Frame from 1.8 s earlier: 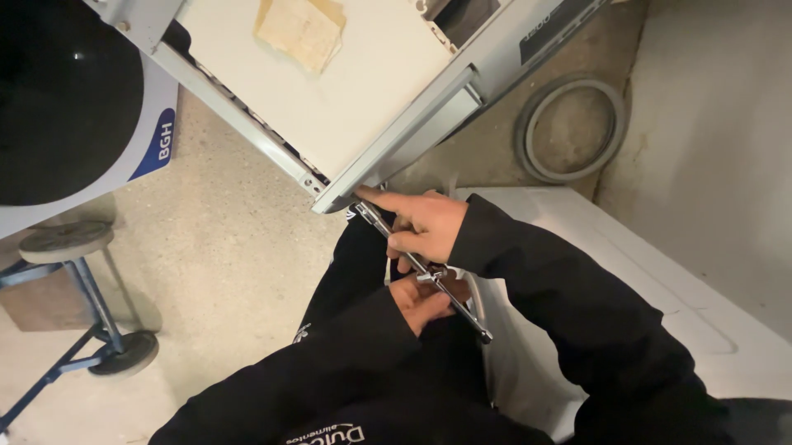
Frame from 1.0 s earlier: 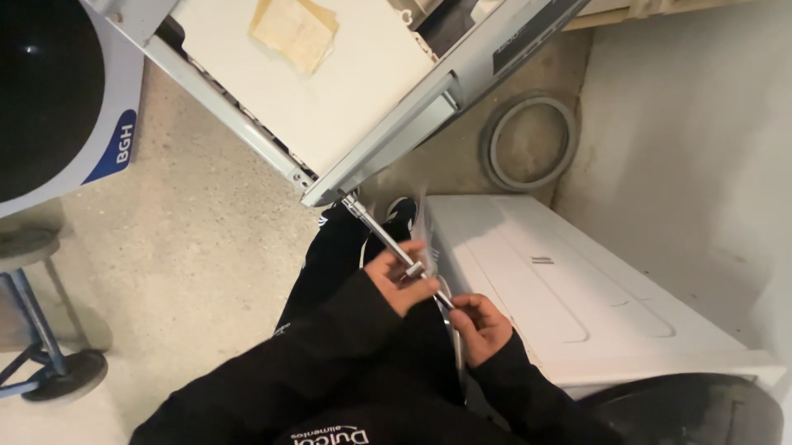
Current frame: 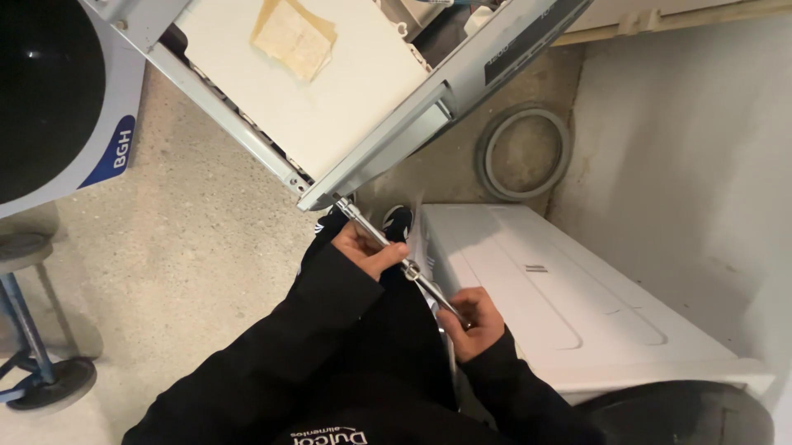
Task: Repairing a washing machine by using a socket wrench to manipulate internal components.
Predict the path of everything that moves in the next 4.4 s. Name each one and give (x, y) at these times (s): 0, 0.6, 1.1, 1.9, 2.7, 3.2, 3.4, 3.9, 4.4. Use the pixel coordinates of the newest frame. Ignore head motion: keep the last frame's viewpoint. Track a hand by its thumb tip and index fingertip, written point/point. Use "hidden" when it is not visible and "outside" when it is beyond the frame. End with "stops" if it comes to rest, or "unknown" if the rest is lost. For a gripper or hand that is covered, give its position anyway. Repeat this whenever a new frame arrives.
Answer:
chrome socket wrench with sliding T-handle: (405, 263) (402, 259) (401, 259) (397, 263) (395, 263) (391, 263) (393, 259) (387, 303) (472, 280)
left hand: (399, 249)/(393, 236) (399, 256)/(387, 241) (395, 252)/(385, 243) (386, 250)/(379, 233) (379, 247)/(375, 233) (377, 251)/(373, 231) (382, 250)/(378, 232) (368, 320)/(376, 287) outside
right hand: (444, 309)/(450, 297) (445, 305)/(443, 300) (443, 304)/(444, 297) (435, 304)/(431, 300) (440, 299)/(430, 303) (433, 298)/(426, 305) (437, 298)/(432, 303) (407, 332)/(400, 321) (438, 321)/(438, 299)

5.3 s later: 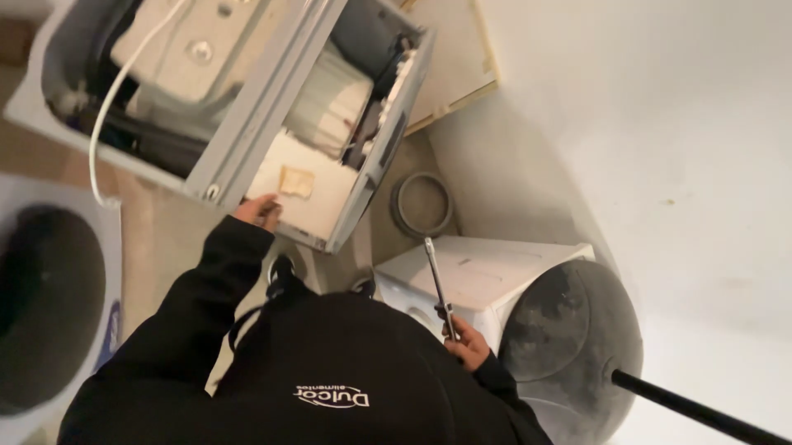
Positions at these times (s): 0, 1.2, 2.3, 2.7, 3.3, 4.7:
chrome socket wrench with sliding T-handle: (442, 294) (440, 258) (405, 244) (380, 233) (333, 231) (424, 231)
left hand: (278, 213)/(276, 201) (326, 238)/(331, 232) (317, 244)/(324, 233) (321, 245)/(325, 237) (329, 243)/(328, 238) (328, 233)/(325, 230)
right hand: (448, 343)/(444, 315) (476, 282)/(461, 263) (448, 260)/(428, 243) (421, 236)/(402, 225) (358, 227)/(361, 227) (470, 242)/(450, 228)

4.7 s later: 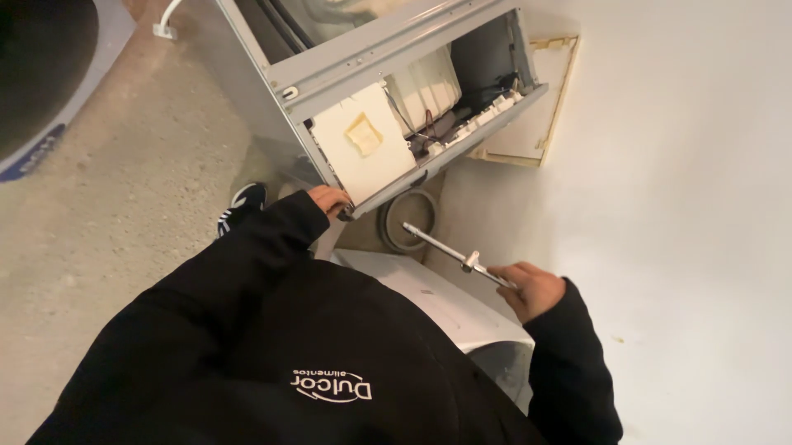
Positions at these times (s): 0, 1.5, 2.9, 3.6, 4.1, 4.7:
chrome socket wrench with sliding T-handle: (464, 260) (483, 300) (402, 205) (423, 205) (406, 197) (402, 198)
left hand: (343, 204)/(345, 201) (342, 203)/(351, 205) (356, 208)/(358, 200) (358, 197)/(364, 194) (352, 206)/(369, 192) (353, 206)/(367, 193)
right hand: (502, 291)/(490, 270) (511, 336)/(511, 318) (440, 202)/(430, 198) (456, 215)/(457, 202) (437, 194)/(453, 186) (430, 194)/(448, 187)

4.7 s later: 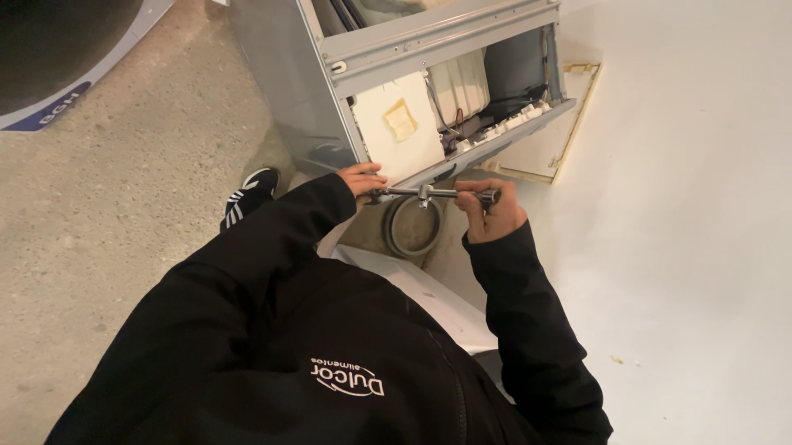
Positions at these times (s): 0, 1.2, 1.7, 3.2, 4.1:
chrome socket wrench with sliding T-handle: (434, 193) (426, 189) (420, 191) (447, 172) (495, 245)
right hand: (464, 193)/(480, 188) (447, 188)/(470, 183) (434, 190)/(469, 179) (481, 159)/(507, 157) (543, 231)/(569, 237)

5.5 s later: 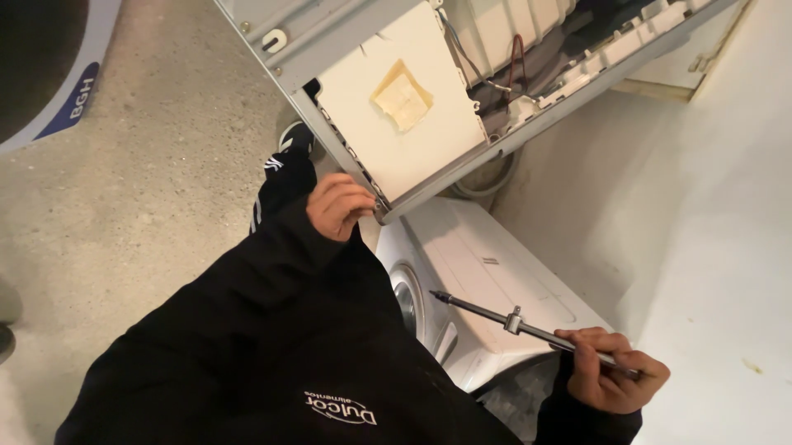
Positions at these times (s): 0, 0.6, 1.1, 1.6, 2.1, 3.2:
chrome socket wrench with sliding T-handle: (530, 329) (504, 333) (503, 340) (509, 354) (531, 360) (400, 247)
left hand: (376, 205)/(370, 199) (367, 210)/(379, 205) (364, 204)/(377, 199) (359, 189)/(373, 186) (366, 189)/(375, 185) (383, 179)/(381, 173)
right hand: (585, 339)/(624, 353) (536, 337)/(568, 343) (539, 346)/(571, 353) (548, 359)/(580, 369) (575, 371)/(611, 384) (436, 247)/(472, 252)

